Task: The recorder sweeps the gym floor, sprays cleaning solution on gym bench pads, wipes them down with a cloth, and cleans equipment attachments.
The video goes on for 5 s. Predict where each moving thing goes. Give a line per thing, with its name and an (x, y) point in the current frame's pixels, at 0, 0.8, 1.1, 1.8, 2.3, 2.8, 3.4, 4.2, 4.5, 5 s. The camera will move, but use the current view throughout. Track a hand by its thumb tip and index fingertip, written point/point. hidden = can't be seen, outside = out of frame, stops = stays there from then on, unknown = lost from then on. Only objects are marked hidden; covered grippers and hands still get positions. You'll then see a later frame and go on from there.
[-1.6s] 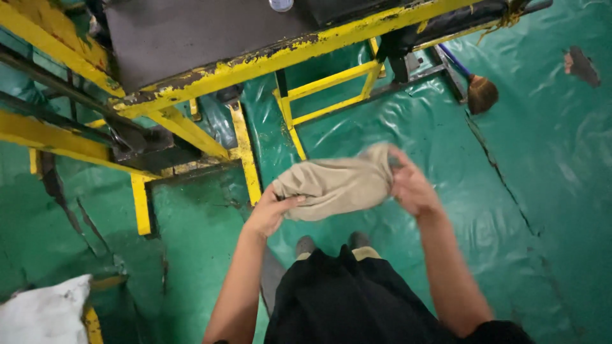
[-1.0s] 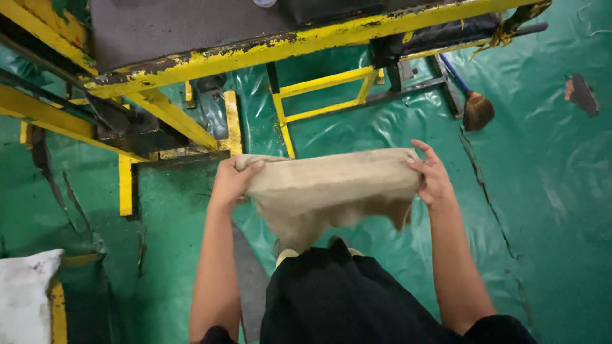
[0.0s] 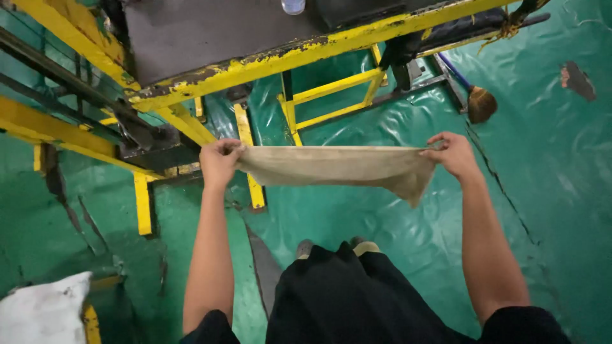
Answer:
beige cleaning cloth: (335, 167) (331, 170) (325, 171) (354, 197) (351, 169) (292, 213) (290, 213) (307, 178) (286, 135) (181, 15)
left hand: (242, 148)/(239, 143) (225, 151)/(225, 148) (229, 158)/(228, 152) (347, 174)/(346, 173) (350, 172)/(349, 171) (285, 167)/(287, 175) (279, 199)/(265, 199) (259, 169)/(257, 161) (228, 134)/(223, 129) outside
right hand: (422, 157)/(428, 145) (420, 158)/(425, 155) (425, 165)/(427, 158) (362, 188)/(354, 178) (362, 184)/(359, 167) (302, 220)/(297, 206) (310, 227)/(313, 212) (350, 172)/(355, 164) (340, 128)/(332, 113) outside

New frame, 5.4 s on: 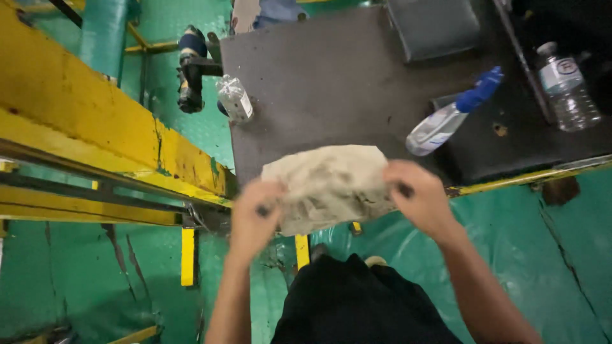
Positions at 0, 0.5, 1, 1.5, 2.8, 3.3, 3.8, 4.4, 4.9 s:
beige cleaning cloth: (327, 187) (324, 198) (310, 154) (285, 170) (466, 211) (486, 190) (427, 182) (448, 173) (477, 186)
clear spray bottle with blue trigger: (447, 118) (447, 118) (447, 118) (447, 118) (447, 118) (433, 133) (299, 241) (296, 254) (330, 232)
left hand: (282, 206)/(281, 193) (286, 183)/(276, 173) (286, 173)/(266, 151) (263, 179)/(251, 163) (488, 184)/(472, 133) (456, 135)/(434, 94) (279, 202)/(281, 201) (300, 208)/(302, 209) (348, 189)/(347, 190)
right hand: (390, 190)/(387, 177) (359, 171)/(370, 159) (335, 132)/(355, 103) (302, 161)/(303, 142) (457, 226)/(441, 207) (492, 244)/(486, 217) (423, 202)/(437, 172) (428, 190)/(456, 171) (460, 201)/(493, 187)

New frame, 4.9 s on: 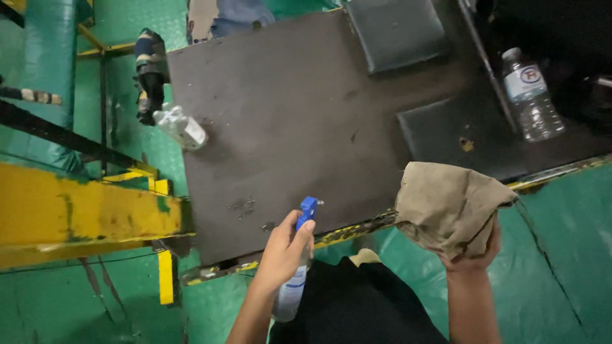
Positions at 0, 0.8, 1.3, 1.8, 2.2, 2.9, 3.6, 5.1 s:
beige cleaning cloth: (449, 208) (486, 181) (491, 177) (465, 176) (407, 190) (436, 206) (484, 168) (420, 164)
clear spray bottle with blue trigger: (295, 268) (373, 225) (372, 207) (311, 249) (258, 261) (255, 215) (329, 195) (248, 201)
left hand: (312, 224)/(312, 220) (403, 172)/(399, 175) (397, 150)/(393, 161) (315, 195)/(317, 209) (246, 212)/(254, 222) (259, 157)/(263, 167) (357, 135)/(352, 142) (242, 142)/(245, 154)
right hand: (434, 223)/(466, 210) (488, 201)/(513, 178) (476, 192)/(485, 164) (458, 205)/(456, 175) (427, 216)/(421, 184) (485, 200)/(451, 165) (529, 187)/(518, 149) (466, 156)/(441, 138)

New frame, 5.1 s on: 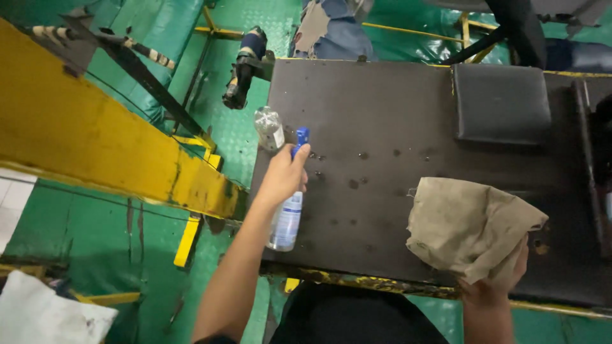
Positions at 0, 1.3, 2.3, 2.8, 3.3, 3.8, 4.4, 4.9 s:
beige cleaning cloth: (471, 229) (496, 241) hidden hidden hidden (533, 259) (533, 255) (433, 228)
clear spray bottle with blue trigger: (290, 199) (396, 155) (327, 138) (323, 118) (400, 123) (398, 240) (353, 299) (309, 333)
left hand: (308, 147)/(305, 157) (434, 108)/(420, 125) (342, 85)/(334, 102) (335, 65)/(332, 83) (440, 75)/(428, 91) (442, 196)/(429, 209) (368, 252)/(367, 251) (326, 295)/(332, 291)
right hand: (525, 241)/(503, 212) (506, 325)/(526, 300) unknown

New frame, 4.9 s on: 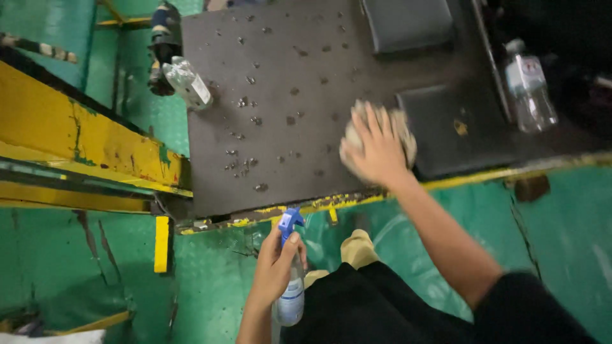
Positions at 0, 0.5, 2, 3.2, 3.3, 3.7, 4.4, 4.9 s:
beige cleaning cloth: (379, 143) (370, 178) (368, 150) (383, 170) (385, 179) (365, 155) (325, 44) (326, 28)
clear spray bottle with blue trigger: (291, 275) (283, 275) (480, 164) (480, 144) (476, 138) (425, 61) (410, 66) (407, 66)
left hand: (296, 235)/(302, 231) (294, 237)/(301, 230) (389, 146)/(367, 116) (404, 175)/(386, 145) (408, 183)/(388, 155) (382, 147)/(360, 122) (339, 36)/(321, 12) (340, 21)/outside
right hand: (344, 148)/(355, 112) (340, 191)/(339, 160) (490, 141)/(452, 113) (494, 120)/(458, 98) (486, 115)/(458, 104) (428, 44)/(406, 13) (416, 36)/(391, 24) (416, 37)/(389, 26)

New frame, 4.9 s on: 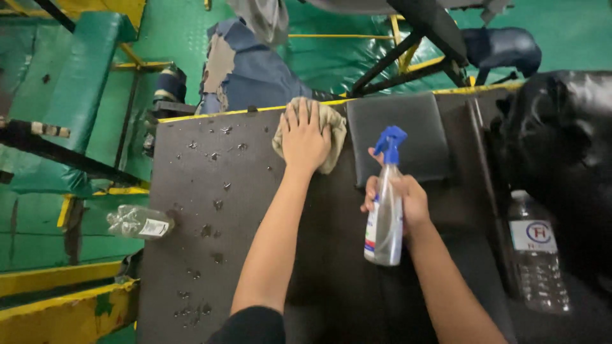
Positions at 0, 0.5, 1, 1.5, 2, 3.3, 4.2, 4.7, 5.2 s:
beige cleaning cloth: (310, 135) (319, 232) (300, 294) (280, 153) (290, 258) (195, 274) (237, 295) (255, 223) (184, 266)
clear spray bottle with blue trigger: (385, 205) (382, 194) (367, 198) (374, 228) (376, 215) (326, 237) (326, 251) stops
left hand: (326, 130)/(312, 105) (342, 231)/(328, 199) (317, 283)/(289, 254) (295, 150)/(278, 122) (304, 255)/(288, 225) (205, 268)/(176, 245) (261, 296)/(236, 261) (272, 228)/(251, 195) (199, 263)/(166, 240)
right hand: (396, 181)/(372, 153) (389, 168)/(365, 144) (369, 175)/(349, 146) (371, 196)/(350, 170) (371, 186)/(348, 166) (302, 217)/(286, 197) (306, 230)/(284, 211) stops

